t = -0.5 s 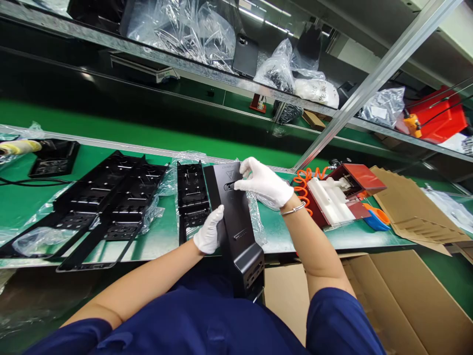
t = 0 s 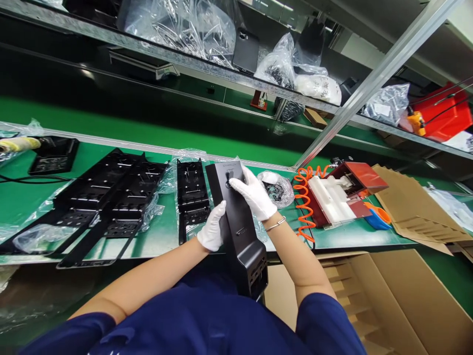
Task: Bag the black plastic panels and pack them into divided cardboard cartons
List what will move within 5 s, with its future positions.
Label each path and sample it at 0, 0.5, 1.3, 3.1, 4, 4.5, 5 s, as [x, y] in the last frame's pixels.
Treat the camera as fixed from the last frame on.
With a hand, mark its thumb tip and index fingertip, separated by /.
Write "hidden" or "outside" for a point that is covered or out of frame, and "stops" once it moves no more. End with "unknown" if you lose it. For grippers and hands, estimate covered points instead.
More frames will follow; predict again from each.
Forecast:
black plastic panel: [239, 226] [239, 226] [242, 222] [235, 223] [236, 212] [204, 182] [195, 179]
small black plastic insert: [230, 179] [229, 178] [231, 179] [246, 193] hidden hidden hidden
left hand: [226, 201]/[233, 199] [226, 195]/[234, 192] [226, 187]/[236, 187] [217, 206]/[228, 202] [222, 176]/[233, 177] [184, 155]/[201, 157] [170, 156]/[202, 158]
right hand: [228, 179]/[227, 166] [232, 178]/[226, 171] [240, 171]/[233, 168] [248, 187]/[250, 187] [240, 167]/[236, 166] [257, 196]/[255, 198] unknown

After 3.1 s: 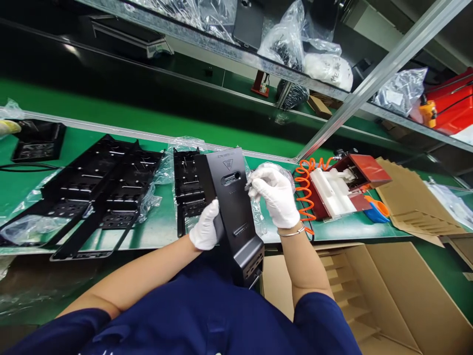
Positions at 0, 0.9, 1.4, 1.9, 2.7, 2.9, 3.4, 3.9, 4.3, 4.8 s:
black plastic panel: [235, 217] [236, 204] [203, 173] [194, 169] [228, 206] [231, 208] [234, 209] [237, 211] [239, 213] [238, 215]
small black plastic insert: [248, 185] hidden hidden hidden [232, 169] [228, 165] [225, 167] [225, 170] [223, 173] [225, 175]
left hand: [217, 199]/[228, 194] [221, 167]/[233, 168] [180, 143]/[199, 146] [164, 144]/[200, 146] [206, 182]/[222, 176] [211, 183]/[226, 178] [212, 183]/[225, 176] [215, 185]/[228, 179] [216, 187]/[226, 183] [218, 186]/[230, 182]
right hand: [249, 180]/[251, 179] [241, 157]/[236, 156] [258, 188]/[255, 190] unknown

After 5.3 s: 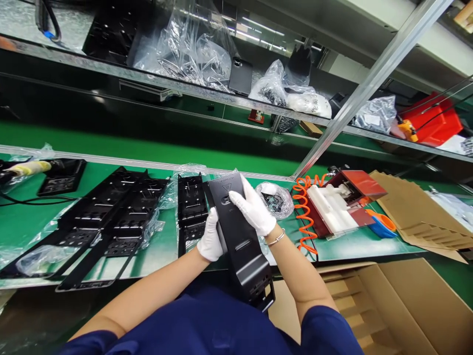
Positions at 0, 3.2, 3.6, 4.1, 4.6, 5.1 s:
black plastic panel: [240, 238] [377, 223] stops
left hand: [214, 206]/[233, 204] [243, 266]/[247, 262] [245, 276]/[252, 266] [243, 279]/[252, 268] [243, 281]/[252, 270] [241, 282]/[252, 271]
right hand: [232, 190]/[235, 169] [369, 202]/[366, 196] [322, 255]/[317, 248] [318, 250]/[314, 244] stops

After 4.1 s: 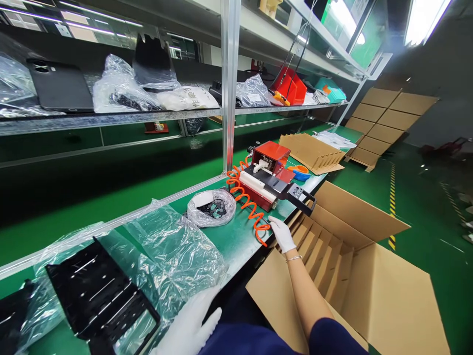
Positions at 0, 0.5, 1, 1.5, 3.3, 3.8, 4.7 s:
black plastic panel: [279, 187] [279, 187] [279, 187] [279, 187] [284, 216] [82, 245] [146, 189]
left hand: [215, 308]/[221, 287] [215, 312]/[222, 289] [214, 314]/[222, 291] [215, 313]/[223, 292] [224, 304]/[221, 281] [89, 273]/[91, 268] [173, 258]/[143, 232]
right hand: [270, 221]/[267, 219] [270, 222]/[267, 219] [270, 222]/[267, 219] [261, 212]/[257, 210] unknown

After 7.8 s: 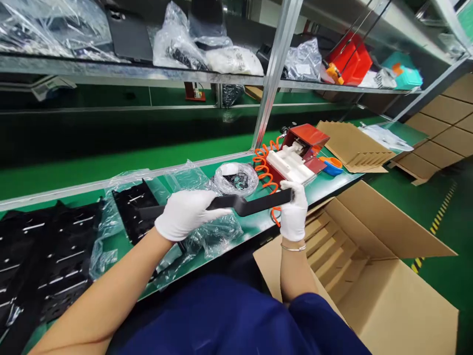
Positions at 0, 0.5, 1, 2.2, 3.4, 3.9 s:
black plastic panel: [222, 203] [255, 194] [244, 212] [224, 217] [291, 245] hidden
clear plastic bag: [209, 217] [209, 217] [209, 217] [209, 217] [195, 199] [200, 202]
left hand: [229, 210]/[209, 208] [167, 179]/[184, 189] [167, 211]/[170, 192] unknown
right hand: [280, 195]/[283, 185] [308, 197]/[312, 200] [302, 207]/[314, 200] [299, 215]/[311, 198] [343, 263]/[348, 274] unknown

